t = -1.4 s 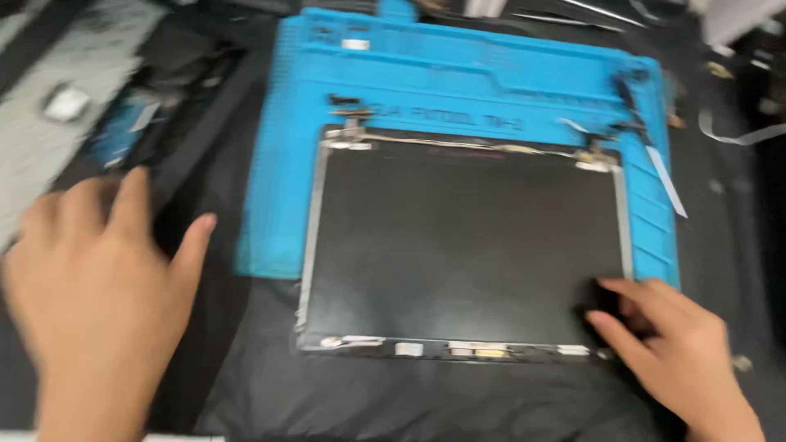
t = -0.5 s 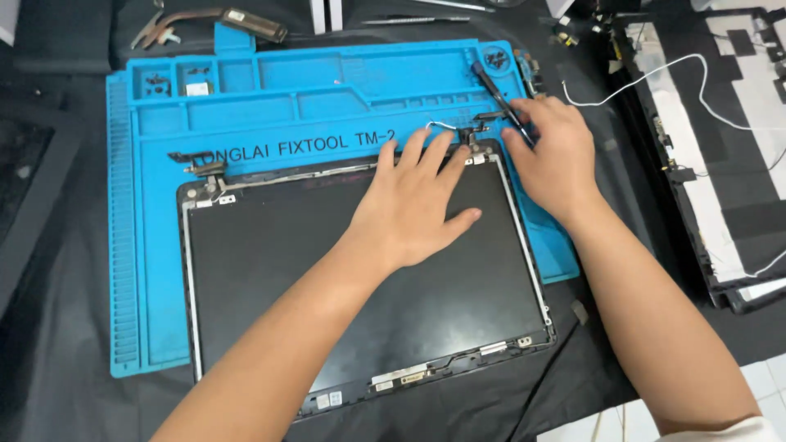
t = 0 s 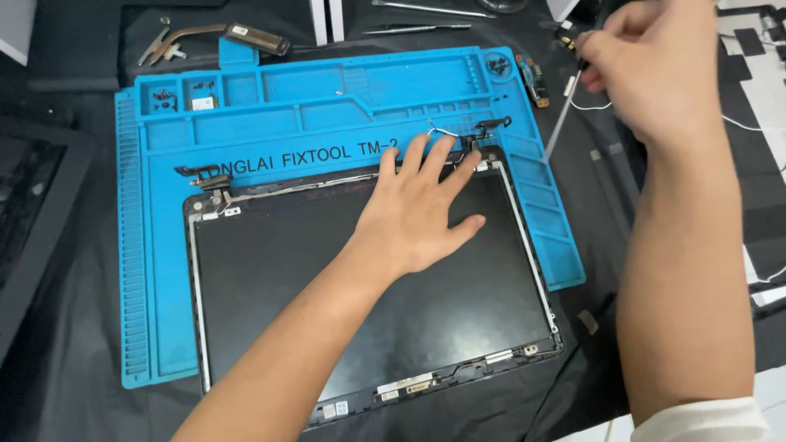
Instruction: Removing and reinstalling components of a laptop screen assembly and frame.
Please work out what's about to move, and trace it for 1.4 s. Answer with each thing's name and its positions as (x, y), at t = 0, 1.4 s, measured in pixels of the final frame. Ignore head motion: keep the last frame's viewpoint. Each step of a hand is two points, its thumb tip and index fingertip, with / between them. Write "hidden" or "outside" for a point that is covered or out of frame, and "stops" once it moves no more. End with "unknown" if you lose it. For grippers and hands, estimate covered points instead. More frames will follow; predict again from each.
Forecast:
black precision screwdriver: (575, 81) (552, 87)
right hand: (588, 46)/(596, 56) (570, 63)/(578, 62)

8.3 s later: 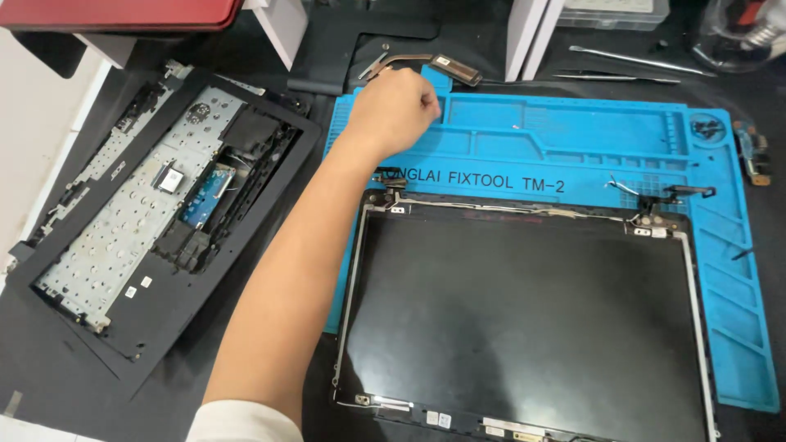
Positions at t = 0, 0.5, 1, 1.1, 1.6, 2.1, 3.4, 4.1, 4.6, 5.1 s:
left hand: (431, 111)/(428, 115) (424, 121)/(418, 123) (459, 108)/(447, 113) (504, 142)/(491, 146) (653, 286)/(672, 233) (651, 282)/(663, 222) stops

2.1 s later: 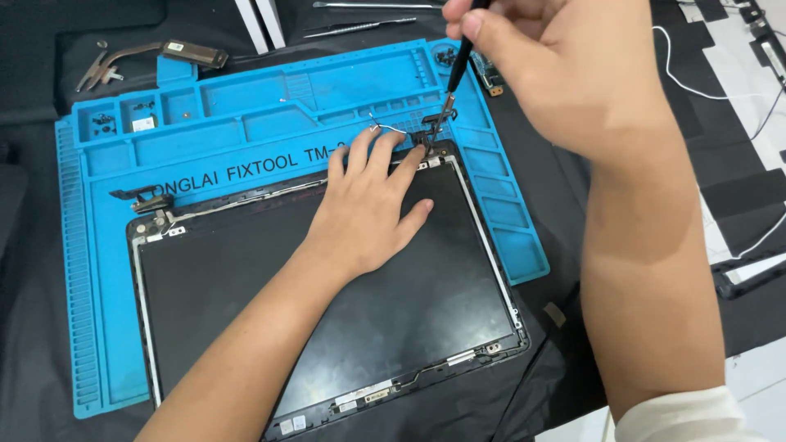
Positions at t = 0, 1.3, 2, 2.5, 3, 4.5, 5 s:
black precision screwdriver: (458, 71) (458, 66) (452, 65) (452, 65) (453, 63) (467, 61) (473, 56)
left hand: (427, 207)/(418, 150) (425, 204)/(419, 149) (426, 204)/(413, 153) (427, 203)/(413, 151) (425, 203)/(414, 150) (404, 172)/(398, 163) (243, 107)/(253, 93)
right hand: (472, 15)/(465, 4) outside/(495, 17) (495, 8)/(498, 23) (495, 10)/(510, 22) (497, 9)/(506, 25) (566, 43)/(537, 29) unknown

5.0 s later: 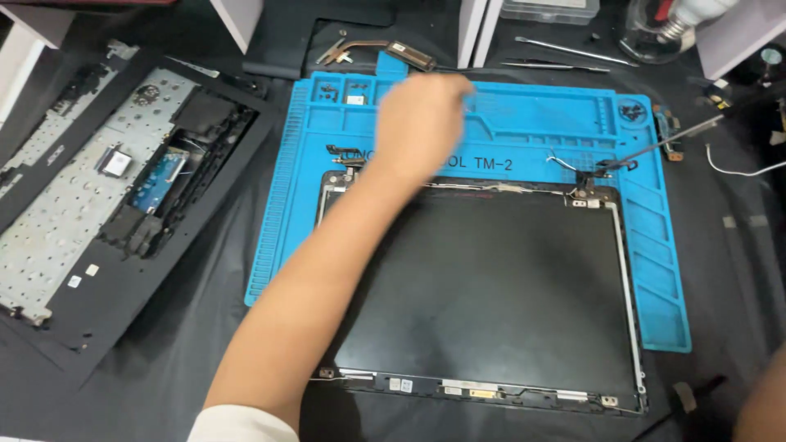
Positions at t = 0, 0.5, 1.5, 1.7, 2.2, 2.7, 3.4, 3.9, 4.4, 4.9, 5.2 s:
black precision screwdriver: (722, 105) (732, 102) (691, 112) (688, 114) (692, 111) (673, 112) (674, 112) (686, 110) (682, 110) (683, 105) (676, 105)
left hand: (458, 103)/(469, 94) (387, 85)/(394, 78) (573, 234)/(585, 192) (573, 233)/(584, 191) (575, 233)/(587, 190) (574, 231)/(583, 190) stops

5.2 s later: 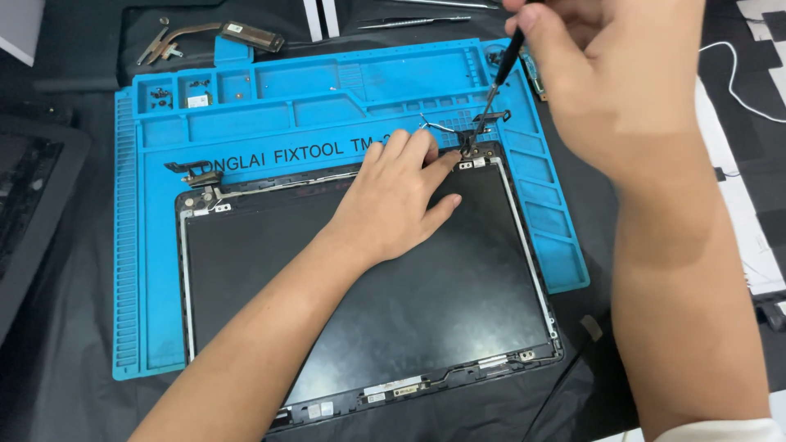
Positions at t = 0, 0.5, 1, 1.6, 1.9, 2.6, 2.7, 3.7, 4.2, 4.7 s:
black precision screwdriver: (507, 63) (523, 65) (511, 67) (522, 69) stops
right hand: (542, 18)/(524, 13) (566, 1)/(553, 15) (556, 22)/(539, 8) (567, 27)/(553, 17) (568, 34)/(552, 27) (550, 24)/(542, 8) (555, 31)/(547, 16) (570, 25)/(570, 22) (565, 14)/(568, 18) (564, 11)/(568, 28)

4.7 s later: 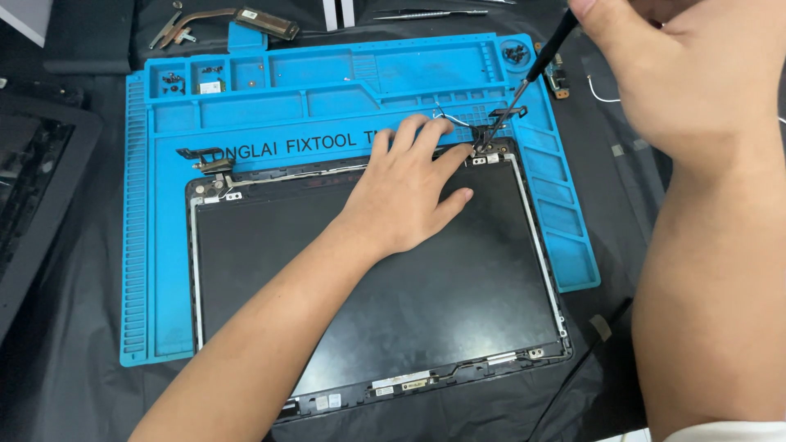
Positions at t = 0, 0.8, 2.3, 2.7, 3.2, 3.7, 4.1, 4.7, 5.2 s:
right hand: outside/(594, 17) (587, 26)/(596, 8) (602, 22)/(599, 12) (596, 4)/(583, 3) (609, 20)/(583, 11) (594, 21)/(586, 22) (589, 20)/(582, 17) (585, 17)/(569, 12) outside

